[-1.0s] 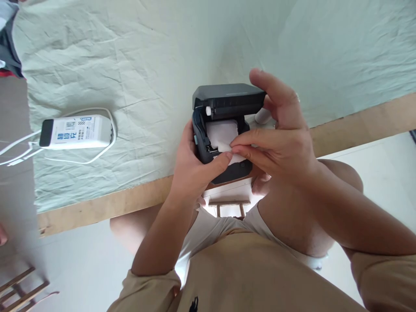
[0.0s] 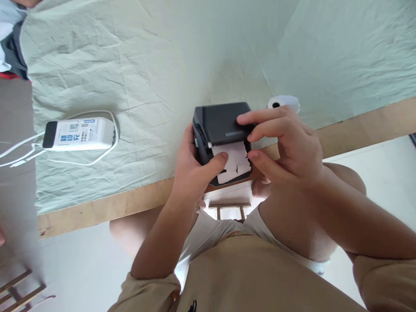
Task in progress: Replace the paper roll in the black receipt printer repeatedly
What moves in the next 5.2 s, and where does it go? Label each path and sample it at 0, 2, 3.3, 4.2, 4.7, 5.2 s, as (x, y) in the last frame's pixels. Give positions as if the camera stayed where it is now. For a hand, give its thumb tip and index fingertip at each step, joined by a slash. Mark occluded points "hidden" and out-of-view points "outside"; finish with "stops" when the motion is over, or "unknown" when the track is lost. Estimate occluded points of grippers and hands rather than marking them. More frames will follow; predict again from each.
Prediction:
thin paper roll with wide black core: (229, 158) (382, 42) (317, 87) stops
thick paper roll with narrow core: (280, 106) (280, 106) (288, 94) (226, 144) (230, 149) hidden
left hand: (228, 147)/(210, 128) (213, 125)/(220, 129) (209, 125)/(218, 132) (228, 141)/(217, 131) (237, 154)/(211, 122) (225, 130)/(219, 131)
right hand: (247, 147)/(246, 150) (355, 38)/(344, 55) (270, 108)/(286, 81) (228, 169)/(235, 173) (268, 133)/(280, 69) (240, 147)/(234, 113)

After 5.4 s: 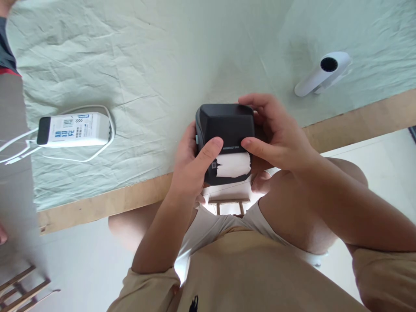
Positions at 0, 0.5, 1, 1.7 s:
left hand: (223, 125)/(218, 124) (204, 117)/(218, 119) (192, 120)/(209, 130) (190, 122)/(210, 132)
right hand: (238, 143)/(233, 106) (236, 142)/(230, 107) (237, 146)/(235, 108) (279, 106)/(276, 109)

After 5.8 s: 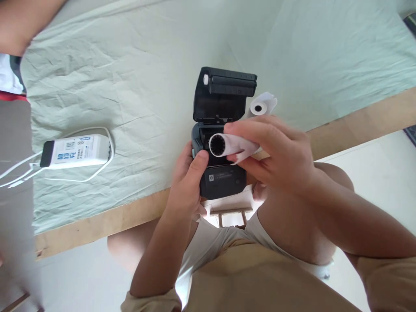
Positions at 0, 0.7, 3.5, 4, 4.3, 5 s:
thin paper roll with wide black core: (234, 145) (215, 152) (353, 50) (303, 87) (300, 89) (300, 89)
thick paper roll with narrow core: (258, 110) (258, 110) (258, 110) (258, 110) (258, 110) (269, 112)
left hand: (208, 142)/(212, 141) (222, 156)/(206, 139) (203, 138)/(210, 142) stops
right hand: (237, 146)/(227, 137) (226, 187)/(232, 183) (342, 61)/(288, 60) (290, 95)/(302, 64) (259, 120)/(257, 86) (262, 126)/(256, 98)

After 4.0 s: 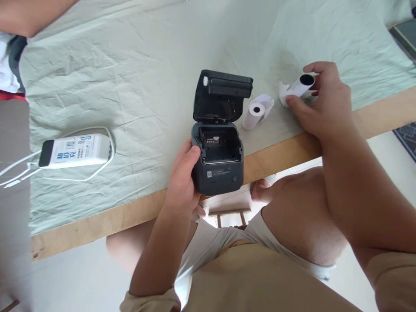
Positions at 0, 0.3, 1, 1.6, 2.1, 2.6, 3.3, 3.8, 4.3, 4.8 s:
thick paper roll with narrow core: (254, 114) (254, 114) (267, 112) (223, 145) (221, 153) hidden hidden (219, 150) (220, 148) (282, 109)
left hand: (205, 137)/(210, 140) (202, 137)/(210, 138) (205, 135)/(211, 140) (202, 138)/(212, 143) (229, 158)/(202, 131) (228, 160)/(199, 127) (183, 134)/(202, 137) (192, 133)/(203, 144) (191, 131)/(208, 140) (195, 132)/(208, 135)
right hand: (286, 97)/(296, 68) (257, 120)/(255, 88) (260, 126)/(254, 99) (237, 144)/(232, 151) (253, 136)/(258, 113) (230, 157)/(225, 118) (229, 149)/(227, 121) (246, 131)/(262, 129) (224, 151)/(212, 137) (263, 108)/(269, 107)

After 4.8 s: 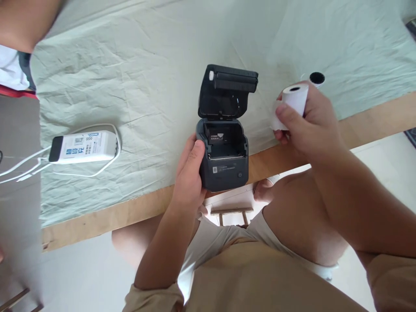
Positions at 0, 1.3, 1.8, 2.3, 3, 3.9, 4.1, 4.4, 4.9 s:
thin paper roll with wide black core: (315, 81) (299, 93) (329, 74) (228, 131) (226, 147) hidden hidden hidden (224, 152)
thick paper roll with narrow core: (291, 106) (267, 110) stops
left hand: (202, 129)/(214, 132) (202, 130)/(212, 136) (206, 131)/(213, 137) (211, 135)/(216, 135) (229, 153)/(211, 135) (222, 143)/(212, 139) (218, 143)/(211, 139) (192, 133)/(208, 142) (198, 134)/(211, 141)
right hand: (271, 105)/(277, 104) (279, 109)/(285, 84) (308, 84)/(326, 48) (237, 136)/(230, 144) (242, 161)/(245, 161) (234, 145)/(265, 152) (233, 146)/(264, 154) (237, 148)/(262, 152) unknown

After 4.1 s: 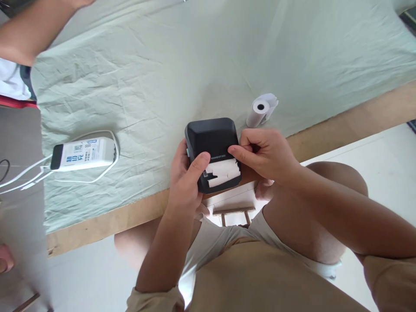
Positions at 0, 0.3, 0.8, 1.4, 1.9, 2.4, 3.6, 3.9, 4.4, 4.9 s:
thin paper roll with wide black core: hidden hidden (218, 155) (220, 146) (322, 66) (328, 71) (288, 87) stops
thick paper roll with narrow core: (258, 113) (258, 113) (258, 113) (258, 113) (258, 113) (258, 113) (258, 131) (220, 136) (221, 141) (218, 149)
left hand: (211, 146)/(205, 142) (186, 138)/(201, 146) (191, 138)/(204, 145) (190, 137)/(206, 143) (189, 138)/(205, 143) (183, 134)/(211, 139) (200, 138)/(210, 141) (205, 137)/(211, 140) (205, 137)/(211, 140) (221, 150)/(201, 131)

